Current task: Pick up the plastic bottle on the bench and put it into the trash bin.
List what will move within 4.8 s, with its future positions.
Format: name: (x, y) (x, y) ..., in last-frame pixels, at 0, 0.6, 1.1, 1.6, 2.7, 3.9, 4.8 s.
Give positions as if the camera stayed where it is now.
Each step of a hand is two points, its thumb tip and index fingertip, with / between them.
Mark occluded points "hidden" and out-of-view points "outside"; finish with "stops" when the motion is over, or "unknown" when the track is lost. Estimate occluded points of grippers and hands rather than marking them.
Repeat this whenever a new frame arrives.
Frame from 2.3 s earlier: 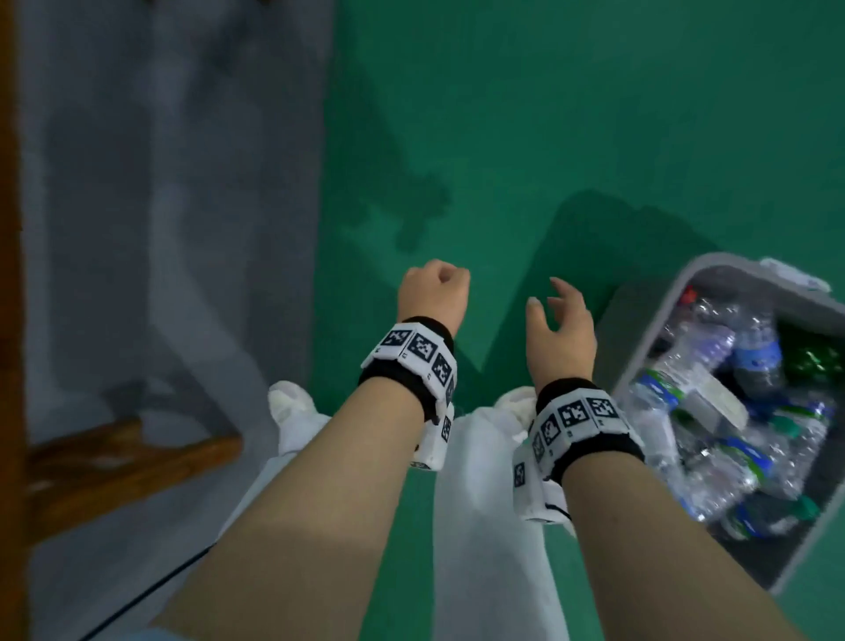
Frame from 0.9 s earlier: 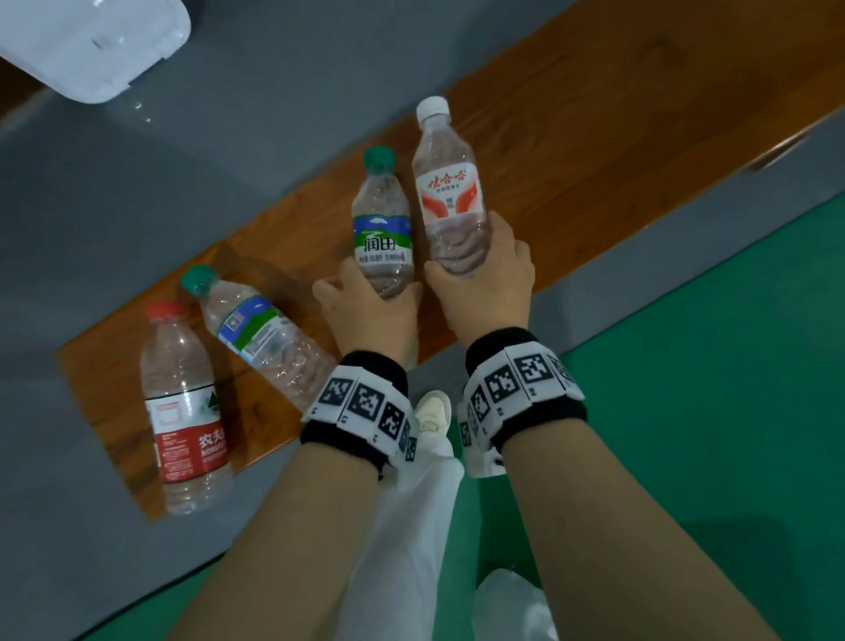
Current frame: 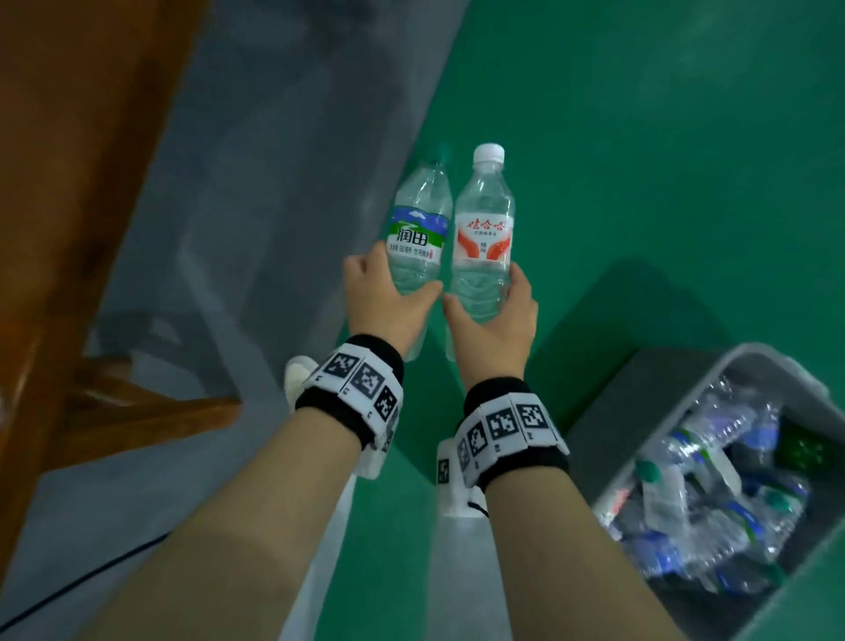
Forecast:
white-capped bottle with red and white label: (482, 242) (744, 436) (799, 467) (793, 463) (781, 471) stops
green-capped bottle with blue and green label: (417, 238) (705, 390) (754, 413) stops
left hand: (437, 280)/(400, 246) (700, 427)/(672, 384) (749, 437)/(732, 400) (747, 430)/(743, 391) (699, 432)/(715, 411) (578, 361)/(574, 350) outside
right hand: (443, 294)/(507, 264) (707, 456)/(756, 460) (770, 473)/(805, 498) (769, 465)/(806, 488) (679, 462)/(718, 469) (585, 389)/(601, 378) outside

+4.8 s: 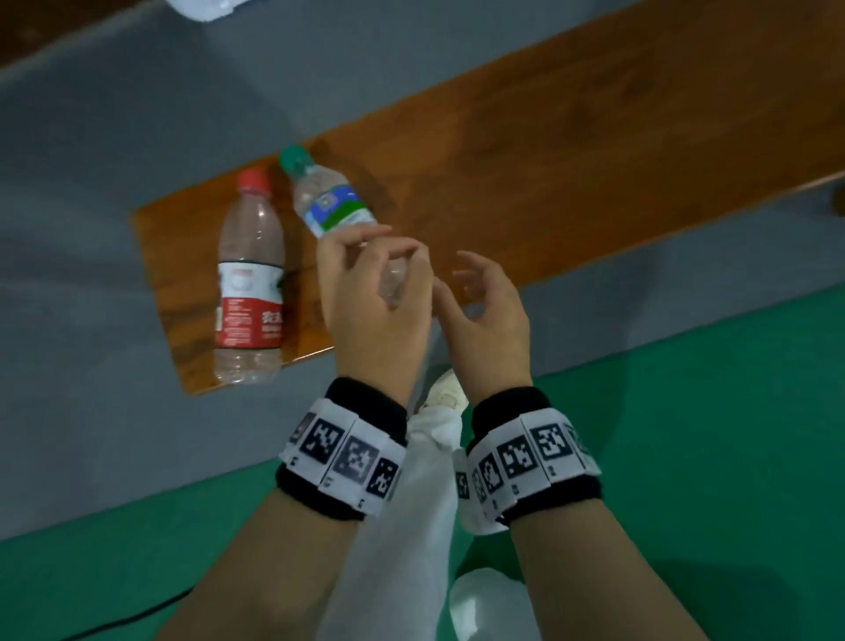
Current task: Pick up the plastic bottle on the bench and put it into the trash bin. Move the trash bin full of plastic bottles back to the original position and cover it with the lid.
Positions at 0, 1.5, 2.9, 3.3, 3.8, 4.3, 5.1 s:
green-capped bottle with blue and green label: (341, 218) (761, 395) outside outside outside outside outside
red-capped bottle with red label: (250, 282) (677, 340) outside outside outside outside outside
left hand: (419, 254)/(422, 251) (649, 383)/(635, 299) outside outside outside outside outside
right hand: (435, 278)/(458, 249) (670, 411)/(734, 411) outside outside outside outside outside

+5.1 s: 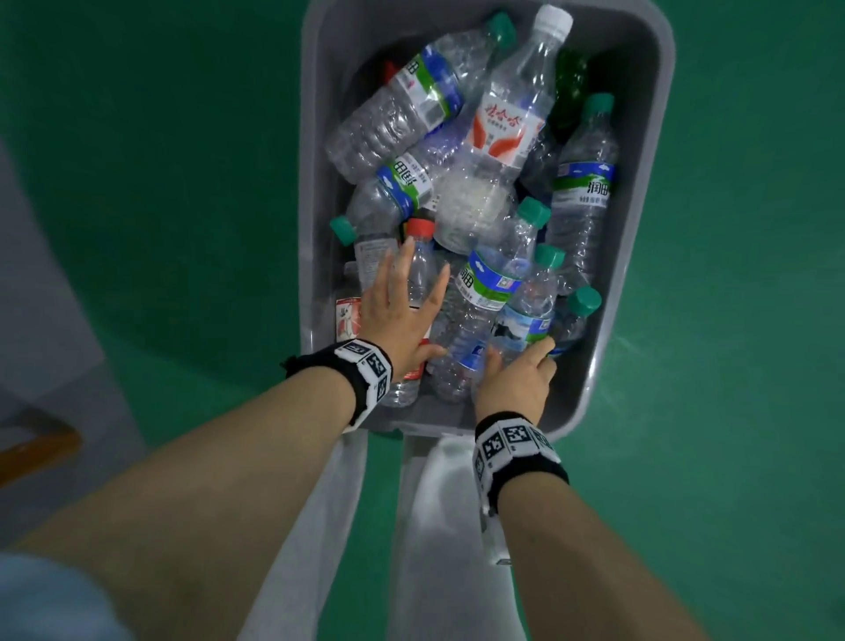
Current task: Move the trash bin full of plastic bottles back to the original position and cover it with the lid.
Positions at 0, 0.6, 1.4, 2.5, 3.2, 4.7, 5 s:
white-capped bottle with red and white label: (502, 136) (502, 136) (521, 140) hidden hidden outside outside
green-capped bottle with blue and green label: (416, 102) (416, 102) (422, 90) hidden hidden outside outside
green-capped bottle with blue and green label: (523, 321) (510, 348) (506, 360) hidden hidden outside outside
red-capped bottle with red label: (413, 307) (398, 309) (391, 312) hidden hidden outside outside
gray plastic trash bin: (475, 211) (475, 211) (471, 212) (232, 532) outside outside outside
left hand: (446, 350)/(445, 264) (405, 297)/(306, 220) (389, 250)/(287, 218) unknown
right hand: (493, 346)/(554, 339) (512, 279)/(611, 289) (541, 253)/(639, 263) unknown

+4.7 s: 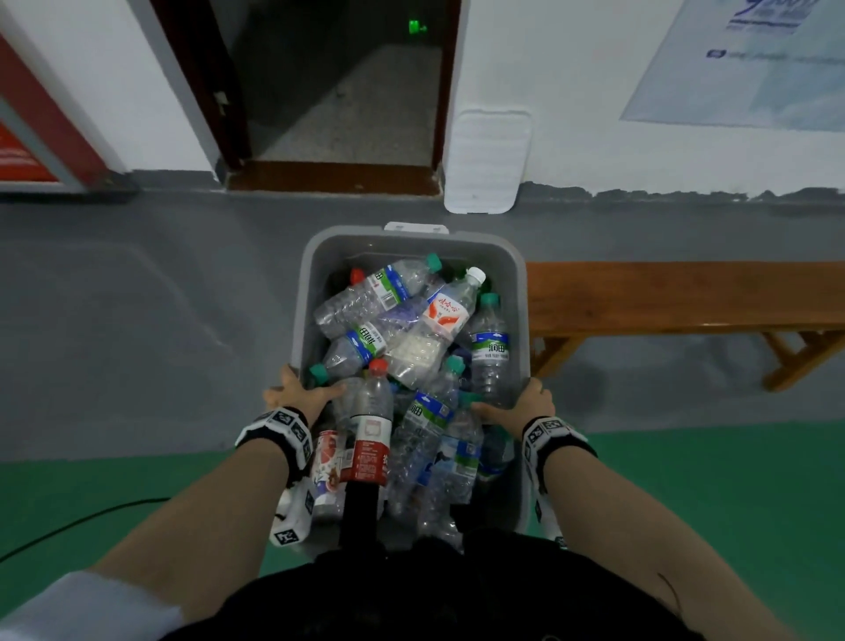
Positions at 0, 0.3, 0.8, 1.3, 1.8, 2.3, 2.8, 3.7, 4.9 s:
white-capped bottle with red and white label: (440, 324) (391, 257) (352, 182) (429, 124) (476, 84) (521, 65) (552, 81) (513, 166) (495, 201)
green-capped bottle with blue and green label: (376, 293) (334, 230) (302, 152) (394, 94) (450, 55) (499, 35) (527, 60) (488, 154) (474, 192)
green-capped bottle with blue and green label: (454, 465) (413, 377) (363, 277) (435, 202) (478, 149) (510, 128) (565, 139) (535, 217) (513, 244)
red-capped bottle with red label: (371, 434) (337, 355) (296, 251) (386, 173) (436, 119) (475, 93) (525, 115) (497, 199) (484, 229)
gray plastic trash bin: (412, 386) (367, 299) (319, 198) (408, 129) (459, 81) (502, 57) (549, 75) (509, 159) (493, 192)
left hand: (346, 385)/(287, 366) (307, 324)/(260, 308) (274, 226)/(238, 210) (373, 153)/(334, 138) (423, 103)/(395, 88) (468, 71)/(443, 55) (507, 90)/(485, 88) (477, 171)/(463, 174) (467, 201)/(464, 209)
right hand: (472, 405)/(533, 383) (424, 323)/(481, 299) (376, 228)/(427, 223) (450, 162)/(497, 160) (494, 112)/(533, 118) (528, 94)/(562, 108) (578, 95)/(595, 115) (541, 175)/(555, 186) (515, 201)/(519, 202)

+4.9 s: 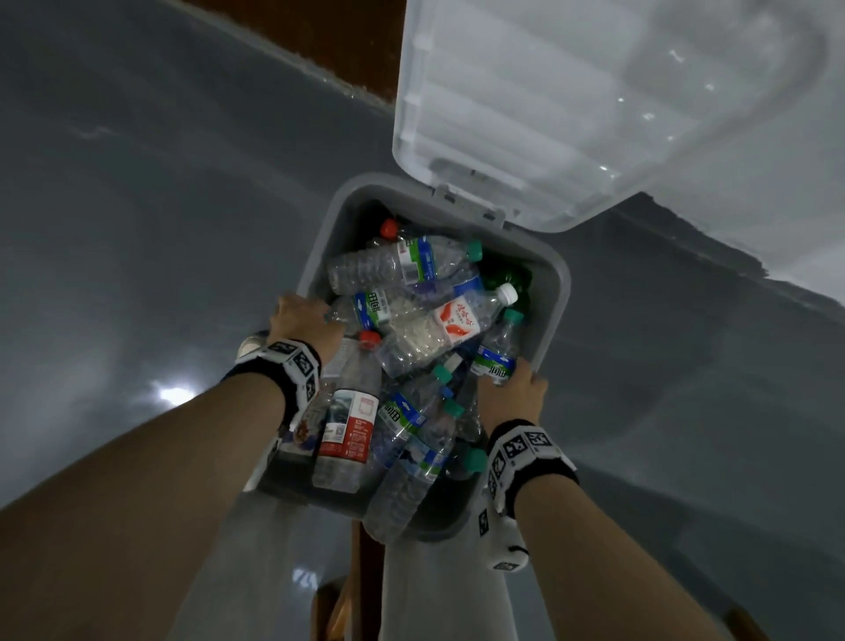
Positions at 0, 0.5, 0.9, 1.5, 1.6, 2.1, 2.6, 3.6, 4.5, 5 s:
green-capped bottle with blue and green label: (404, 263) (437, 262) (437, 262) (437, 262) (437, 262) hidden hidden hidden hidden hidden
gray plastic trash bin: (412, 359) (404, 378) (404, 378) (404, 378) (404, 378) (404, 378) (404, 378) hidden hidden hidden
white plastic bin lid: (581, 99) (581, 99) (581, 99) (527, 189) (507, 221) (464, 273) (436, 322) (430, 350) (445, 346) (441, 342)
left hand: (340, 320)/(327, 330) (502, 84)/(497, 77) outside/(526, 19) (502, 134)/(502, 122) (485, 182)/(480, 182) (402, 321)/(389, 324) (398, 451)/(433, 361) (364, 509)/(430, 427) (355, 494)/(422, 428) (351, 490)/(415, 427)
right hand: (488, 378)/(514, 361) (612, 76)/(662, 25) (624, 42)/outside (571, 186)/(563, 172) (532, 226)/(531, 215) (434, 415)/(449, 383) (363, 526)/(380, 494) (390, 517)/(378, 544) (377, 508)/(369, 505) (377, 507)/(368, 504)

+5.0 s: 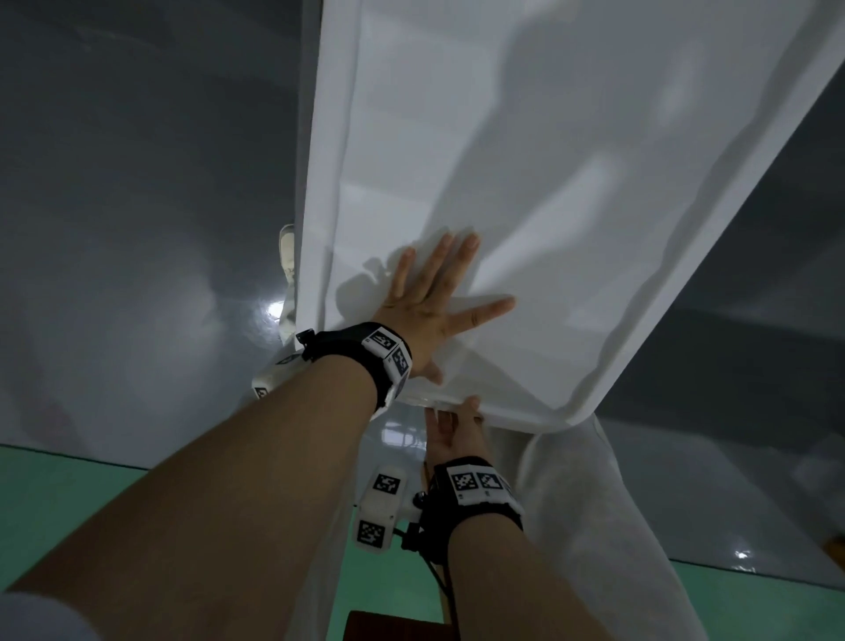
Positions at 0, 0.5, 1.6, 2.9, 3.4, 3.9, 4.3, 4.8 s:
white plastic bin lid: (528, 172) (530, 160) (517, 170) (525, 165) (507, 128) (498, 142) (489, 136) (479, 143)
left hand: (436, 379)/(508, 292) (428, 375)/(500, 283) (431, 379)/(498, 281) (430, 380)/(499, 280) (434, 355)/(501, 268) (494, 269)/(585, 76) (482, 264)/(586, 78) (483, 232)/(579, 81)
right hand: (471, 394)/(459, 390) (478, 381)/(456, 386) (474, 383)/(444, 389) (452, 401)/(452, 409) (537, 319)/(571, 350) outside outside outside

